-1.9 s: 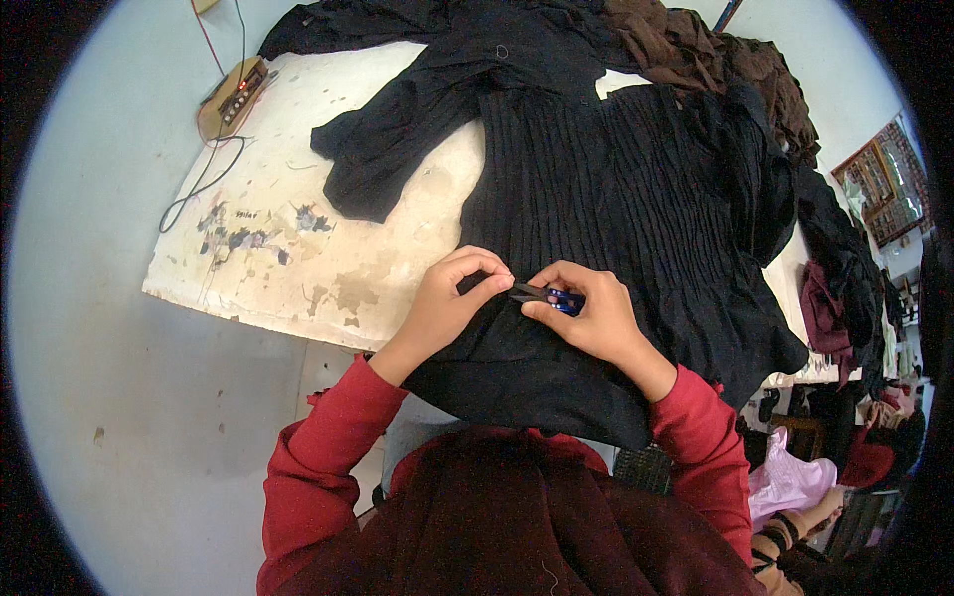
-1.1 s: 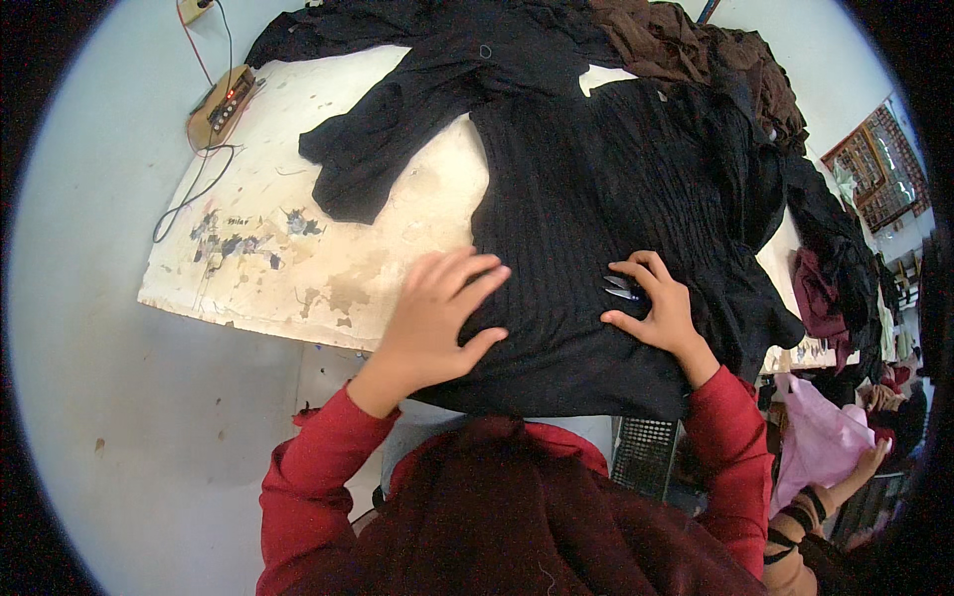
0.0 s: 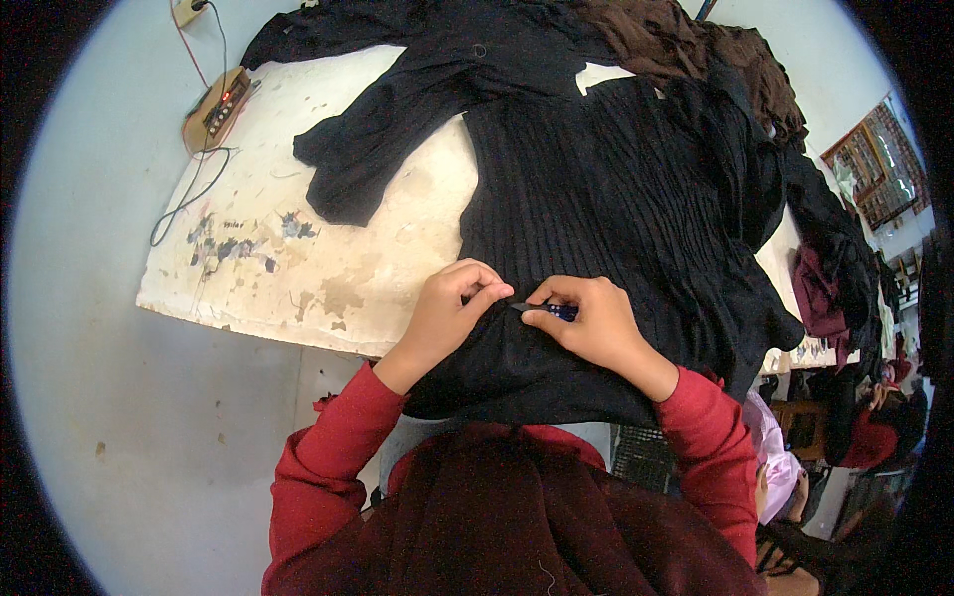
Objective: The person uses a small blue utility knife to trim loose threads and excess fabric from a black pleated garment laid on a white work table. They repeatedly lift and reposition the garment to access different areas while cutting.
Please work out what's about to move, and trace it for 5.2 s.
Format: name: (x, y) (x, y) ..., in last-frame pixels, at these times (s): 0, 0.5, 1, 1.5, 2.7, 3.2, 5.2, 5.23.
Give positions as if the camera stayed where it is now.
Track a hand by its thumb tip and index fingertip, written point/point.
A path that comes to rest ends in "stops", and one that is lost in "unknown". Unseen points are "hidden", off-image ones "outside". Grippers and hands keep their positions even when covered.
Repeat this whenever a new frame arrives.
small blue thread snips: (549, 310) (556, 304) (548, 308) (520, 306) (567, 290) (553, 287) (516, 291) (515, 293)
left hand: (503, 291)/(499, 294) (478, 310)/(473, 305) (478, 297)/(472, 296) (469, 295)/(466, 293) (369, 230)/(359, 205) (449, 298)/(445, 294) (424, 317)/(417, 306) (420, 313)/(414, 303)
right hand: (526, 319)/(535, 300) (534, 317)/(540, 296) (526, 324)/(534, 301) (502, 316)/(515, 303) (539, 293)/(550, 283) (526, 300)/(535, 279) (487, 302)/(500, 286) (487, 303)/(500, 286)

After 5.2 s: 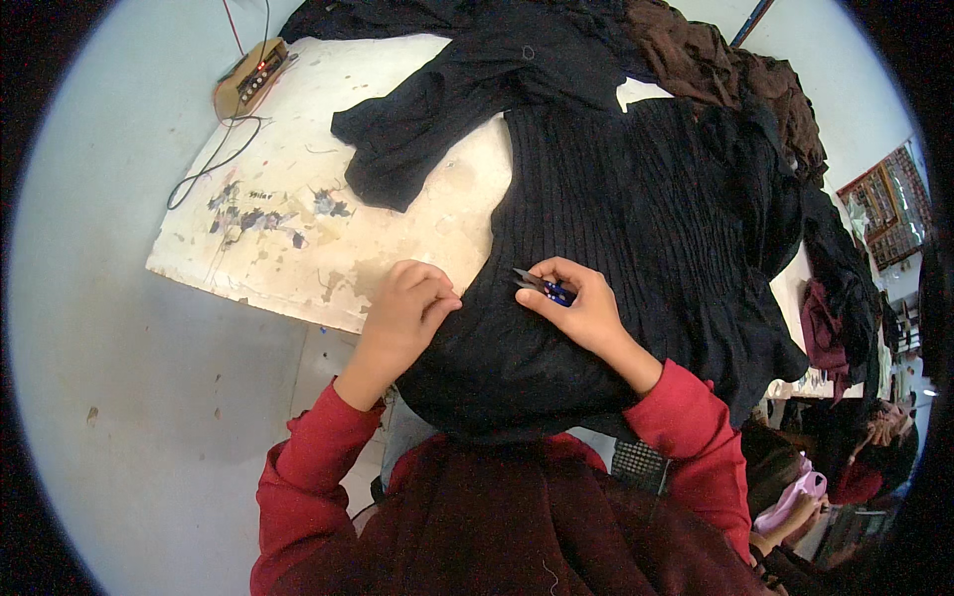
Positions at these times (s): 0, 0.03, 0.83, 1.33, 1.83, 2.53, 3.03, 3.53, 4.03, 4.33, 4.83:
small blue thread snips: (546, 288) (544, 290) (488, 287) (520, 255) hidden hidden hidden (652, 363) (651, 309) (662, 333) (704, 322)
black pleated garment: (622, 261) (621, 261) (616, 255) (621, 254) (630, 258) (572, 161) (555, 198) (537, 246) (519, 234) (497, 243) (499, 265)
left hand: (452, 305)/(447, 293) (449, 301)/(444, 291) (438, 271)/(432, 266) (473, 271)/(451, 228) (512, 295)/(500, 279) (418, 74)/(441, 61) outside (405, 297)/(417, 228) (505, 338)/(509, 274) (467, 351)/(480, 288) (518, 434)/(528, 394)
right hand: (517, 296)/(528, 282) (517, 297)/(528, 282) (469, 294)/(486, 282) (502, 254)/(514, 226) (520, 194)/(555, 177) (819, 23)/(777, 19) (798, 123)/(807, 105) (626, 370)/(653, 321) (636, 314)/(652, 274) (634, 336)/(662, 298) (666, 323)/(672, 291)

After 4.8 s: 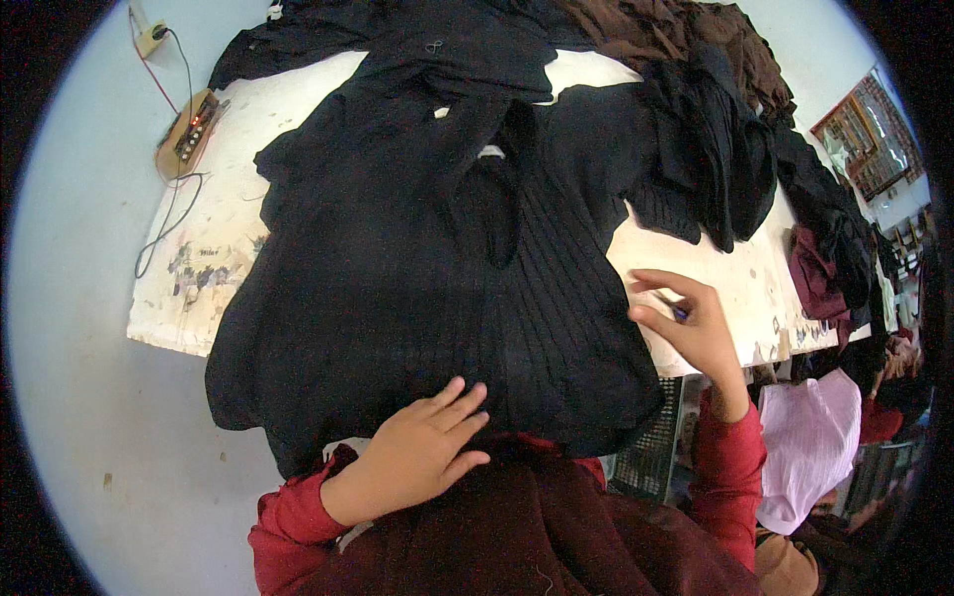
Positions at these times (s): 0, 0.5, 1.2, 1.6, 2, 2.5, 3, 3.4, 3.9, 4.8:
small blue thread snips: (672, 307) (596, 282) (566, 322) (582, 306) (613, 303) (625, 266) (593, 306) (717, 276) (746, 248) (663, 355)
black pleated garment: (440, 283) (441, 279) (433, 277) (440, 276) (442, 274) (445, 270) (445, 271) (453, 267) (479, 216) (466, 254)
left hand: (482, 452)/(487, 410) (490, 316)/(474, 280) (468, 332)/(460, 349) (475, 344)/(463, 360) (525, 328)/(529, 310) (523, 319)/(549, 265) (524, 321)/(550, 263) (334, 246)/(253, 210) (215, 157)/(210, 152) (436, 386)/(432, 353)
right hand: (628, 315)/(633, 278) (559, 291)/(554, 271) (550, 312)/(558, 303) (533, 313)/(528, 272) (552, 300)/(548, 288) (577, 284)/(588, 233) (566, 311)/(580, 295) (667, 274)/(668, 252) (705, 211)/(718, 203) (626, 358)/(641, 321)

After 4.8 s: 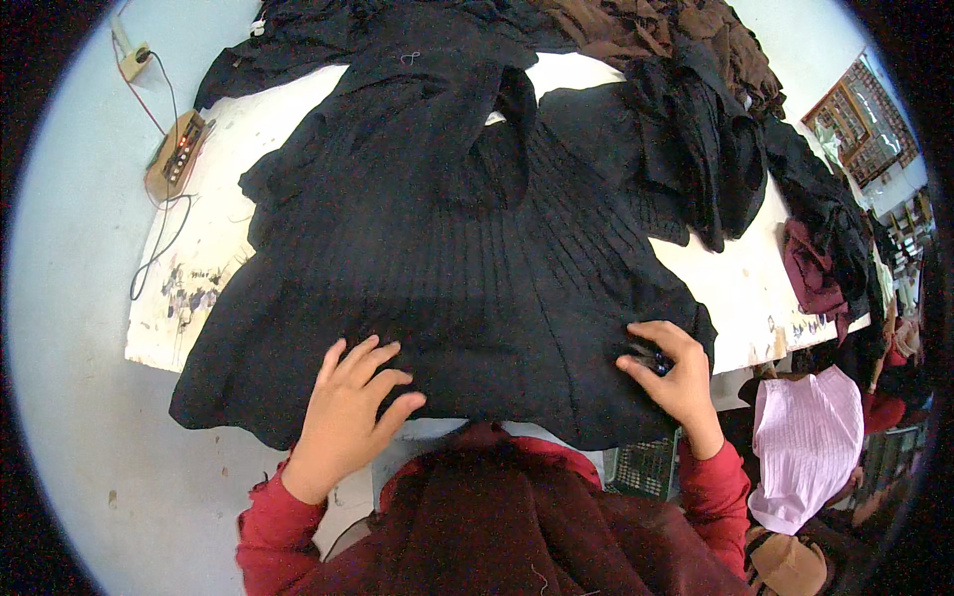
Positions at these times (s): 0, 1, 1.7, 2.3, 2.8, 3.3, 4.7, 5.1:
small blue thread snips: (653, 359) (554, 313) (579, 299) (574, 319) (555, 330) (577, 312) (571, 328) (539, 330)
left hand: (423, 400)/(418, 368) (512, 342)/(495, 313) (518, 334)/(494, 313) (510, 342)/(502, 347) (502, 343)/(462, 319) (507, 350)/(475, 320) (503, 320)/(497, 315) (500, 314)/(493, 313)
right hand: (615, 364)/(630, 326) (534, 322)/(542, 298) (563, 296)/(555, 289) (549, 327)/(546, 303) (536, 340)/(539, 317) (541, 329)/(553, 293) (545, 346)/(547, 312) (516, 340)/(528, 324)

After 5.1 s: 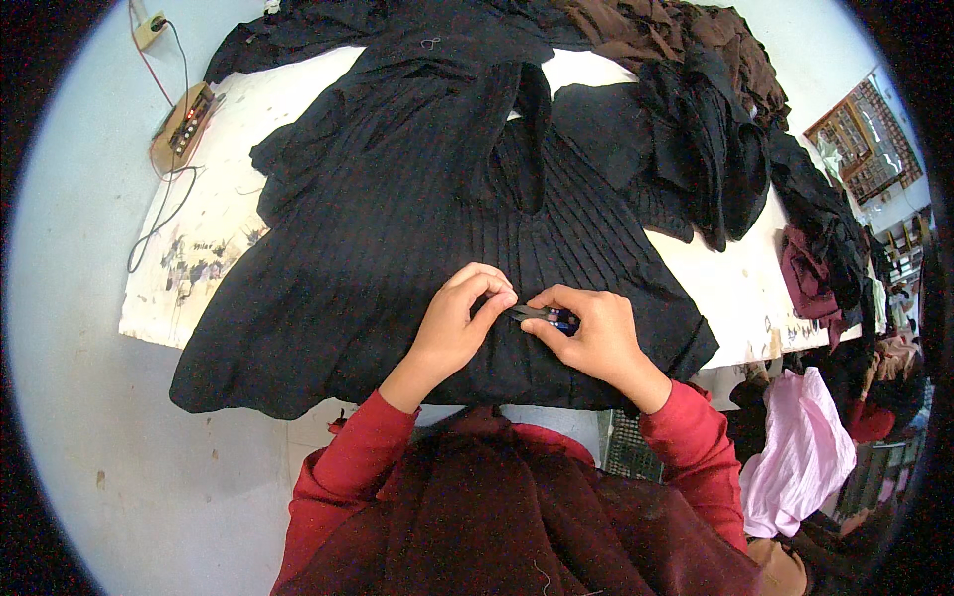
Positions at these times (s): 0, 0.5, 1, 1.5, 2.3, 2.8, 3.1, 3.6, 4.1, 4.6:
small blue thread snips: (549, 316) (565, 306) (573, 307) (532, 320) (564, 305) (541, 313) (544, 308) (516, 317) (552, 312) (578, 312)
left hand: (511, 298)/(504, 297) (495, 291)/(491, 284) (497, 311)/(491, 301) (488, 302)/(487, 301) (485, 322)/(481, 302) (480, 314)/(481, 299) (477, 308)/(472, 301) (474, 302)/(470, 299) (454, 297)/(448, 290) (509, 327)/(507, 301)
right hand: (526, 325)/(538, 310) (539, 312)/(547, 295) (543, 313)/(551, 293) (511, 328)/(521, 309) (536, 308)/(542, 289) (516, 325)/(529, 298) (516, 320)/(527, 298) (492, 322)/(508, 313) (526, 324)/(541, 301) (551, 326)/(560, 304)

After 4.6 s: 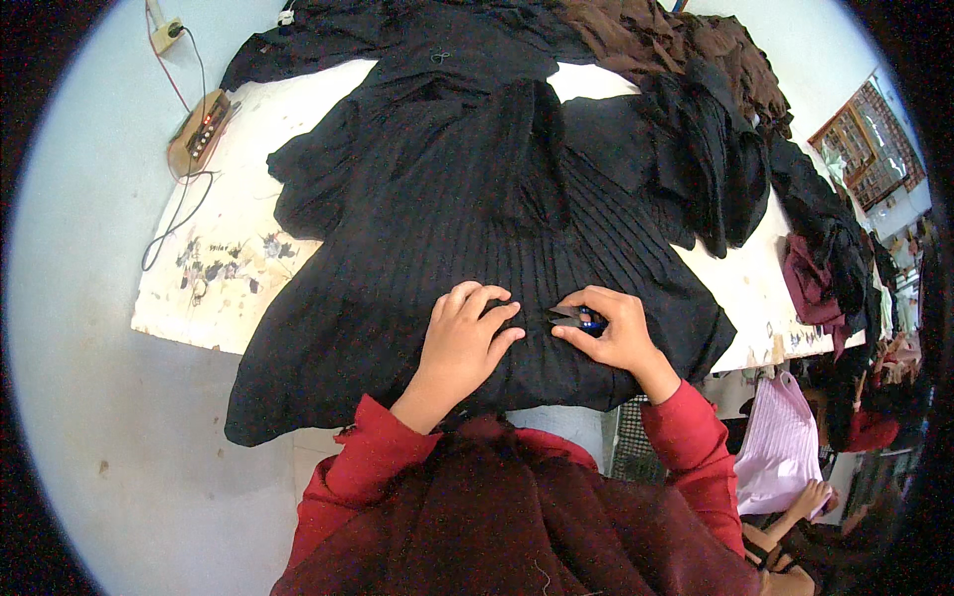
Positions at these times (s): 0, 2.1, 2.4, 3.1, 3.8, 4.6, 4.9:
small blue thread snips: (581, 317) (537, 336) (531, 333) (572, 311) (518, 326) (539, 311) (503, 326)
left hand: (514, 331)/(513, 306) (490, 319)/(486, 317) (492, 317)/(487, 315) (485, 343)/(484, 324) (472, 310)/(466, 311) (470, 324)/(460, 316) (460, 309)/(458, 309)
right hand: (555, 331)/(564, 310) (516, 343)/(531, 323) (510, 341)/(524, 324) (543, 314)/(554, 296) (500, 338)/(509, 318) (514, 323)/(523, 300) (481, 336)/(492, 316)

